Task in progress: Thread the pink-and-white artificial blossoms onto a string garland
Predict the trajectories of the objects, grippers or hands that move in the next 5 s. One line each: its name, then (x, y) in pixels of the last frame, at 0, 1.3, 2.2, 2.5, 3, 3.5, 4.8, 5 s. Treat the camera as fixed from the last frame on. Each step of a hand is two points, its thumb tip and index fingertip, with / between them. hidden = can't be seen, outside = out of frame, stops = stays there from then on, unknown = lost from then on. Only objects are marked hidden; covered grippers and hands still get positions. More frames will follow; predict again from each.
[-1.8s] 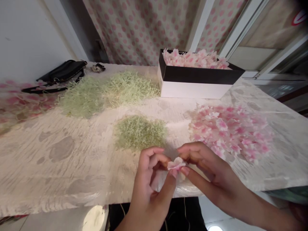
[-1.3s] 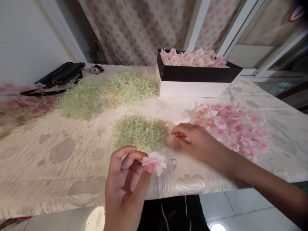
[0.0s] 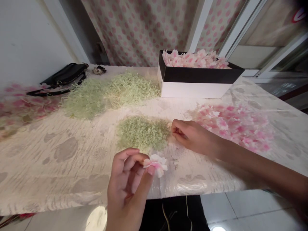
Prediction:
pink-and-white artificial blossom: (155, 165) (176, 165) (204, 181) (201, 171) (199, 164) (211, 211) (195, 203) (196, 206)
thin pale green branched stem: hidden hidden hidden hidden hidden (184, 182) (187, 177) (194, 183)
left hand: (152, 162)/(142, 155) (173, 166)/(164, 152) (141, 112)/(146, 116) (146, 100)/(145, 98) (157, 111)/(154, 116) (199, 195)/(184, 200) (176, 185)/(191, 183) (180, 186)/(196, 188)
right hand: (176, 133)/(173, 137) (179, 170)/(182, 176) (205, 174)/(202, 181) (204, 171)/(201, 173) (200, 165)/(199, 164) (204, 197)/(211, 217) (197, 192)/(199, 205) (197, 194)/(197, 210)

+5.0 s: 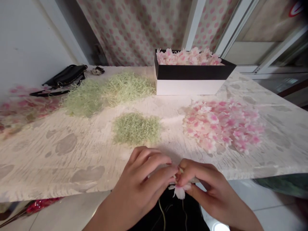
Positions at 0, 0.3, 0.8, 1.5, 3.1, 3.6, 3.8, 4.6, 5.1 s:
pink-and-white artificial blossom: (179, 190) (182, 212) (161, 206) hidden hidden hidden hidden hidden hidden
thin pale green branched stem: (180, 171) (169, 186) (165, 172) (163, 198) hidden (159, 194) (161, 197) (160, 198) (173, 208)
pink-and-white artificial blossom: hidden hidden hidden (179, 194) hidden (170, 181) (171, 185) (175, 183) (181, 187)
left hand: (167, 173)/(179, 174) (167, 175)/(166, 182) (172, 173)/(168, 182) (178, 190)/(171, 214) unknown
right hand: (183, 181)/(180, 193) (181, 188)/(182, 203) (197, 127)/(192, 129) (179, 155)/(174, 158) (176, 148)/(174, 150) (176, 187)/(185, 193) (175, 186)/(185, 194) (178, 189)/(182, 194) (178, 182)/(178, 181)

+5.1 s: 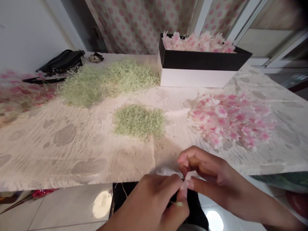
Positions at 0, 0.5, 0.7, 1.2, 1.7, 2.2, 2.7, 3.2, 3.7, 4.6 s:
pink-and-white artificial blossom: hidden (172, 211) (168, 219) hidden hidden hidden (163, 202) (169, 198) (174, 194) (181, 215)
thin pale green branched stem: (178, 203) (181, 186) hidden hidden hidden hidden hidden hidden hidden hidden
pink-and-white artificial blossom: (187, 182) (200, 198) (197, 202) (212, 183) (218, 150) (225, 131) (226, 192) (195, 173) (195, 176) (200, 198)
left hand: (178, 194)/(184, 203) (173, 185)/(178, 194) (178, 191)/(184, 197) (164, 162)/(165, 174) (179, 157)/(168, 176) (177, 155)/(180, 159) (190, 158)/(182, 175) (188, 172)/(189, 185) (173, 169)/(187, 174) (184, 188)/(194, 201)
right hand: (184, 177)/(185, 177) (196, 191)/(195, 198) (194, 196)/(196, 207) (207, 182)/(210, 189) (218, 149)/(212, 151) (223, 132)/(225, 133) (219, 188)/(223, 191) (194, 179)/(201, 180) (194, 170)/(196, 179) (196, 188)/(200, 201)

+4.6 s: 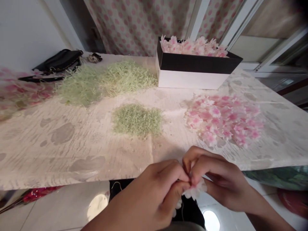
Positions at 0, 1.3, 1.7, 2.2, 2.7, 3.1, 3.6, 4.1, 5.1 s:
pink-and-white artificial blossom: (177, 205) hidden (167, 198) (155, 195) (155, 193) (154, 199) (155, 209) hidden hidden
thin pale green branched stem: hidden (164, 156) (166, 163) hidden hidden hidden hidden hidden hidden
pink-and-white artificial blossom: (194, 189) (187, 183) (178, 184) (172, 187) (171, 180) (170, 186) (172, 199) (173, 201) (139, 205)
pink-and-white artificial blossom: hidden hidden hidden (191, 120) (175, 146) (196, 142) (179, 156) (177, 156) (146, 164)
left hand: (180, 181)/(189, 192) (167, 156)/(166, 168) (167, 163)/(168, 177) (166, 141)/(169, 150) (172, 140)/(168, 153) (170, 143)/(166, 159) (178, 157)/(169, 167) (177, 163)/(167, 175) (140, 161)/(126, 182)
right hand: (192, 181)/(195, 192) (185, 176)/(180, 175) (192, 116)/(187, 114) (189, 113)/(192, 106) (182, 155)/(170, 129) (200, 141)/(206, 148) (182, 153)/(186, 164) (182, 154)/(184, 150) (173, 149)/(173, 158)

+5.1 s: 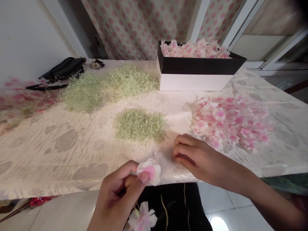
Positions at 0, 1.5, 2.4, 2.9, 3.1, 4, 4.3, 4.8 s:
pink-and-white artificial blossom: (143, 219) (171, 220) (175, 230) outside outside (180, 228) hidden hidden
pink-and-white artificial blossom: (149, 172) (177, 177) (195, 220) (199, 226) (202, 226) (194, 212) (204, 48) hidden
left hand: (143, 170)/(129, 192) (171, 183)/(171, 199) (176, 206)/(188, 214) (184, 211)/(192, 224) (180, 211)/(193, 227) (176, 204)/(188, 214) (140, 182)/(150, 157) (149, 167)/(159, 168)
right hand: (177, 155)/(177, 165) (178, 181)/(179, 179) (203, 199)/(192, 220) (200, 205)/(198, 230) (203, 202)/(200, 230) (196, 197)/(193, 219) (227, 49)/(219, 48) (169, 143)/(168, 146)

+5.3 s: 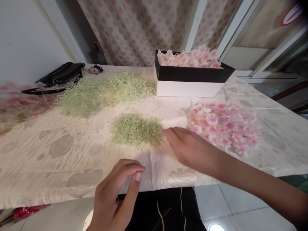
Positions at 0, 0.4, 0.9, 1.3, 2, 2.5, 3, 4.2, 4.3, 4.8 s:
pink-and-white artificial blossom: hidden hidden (182, 134) (177, 154) (170, 157) (174, 160) (193, 186) (174, 168) (172, 167) (169, 172)
left hand: (138, 174)/(145, 177) (143, 181)/(153, 183) (159, 181)/(169, 187) (168, 158)/(168, 141) (164, 155)/(171, 155) (171, 164)/(178, 156) (167, 185)/(178, 188) (158, 174)/(170, 181) (157, 172)/(165, 171) (164, 168)/(160, 160)
right hand: (182, 142)/(165, 141) (206, 110)/(203, 116) (187, 127)/(184, 128) (176, 148)/(174, 150) (177, 152)/(183, 154) (175, 165)/(180, 170) (193, 178)/(194, 190) (175, 170)/(179, 174) (175, 170)/(177, 176) (176, 174)/(174, 178)

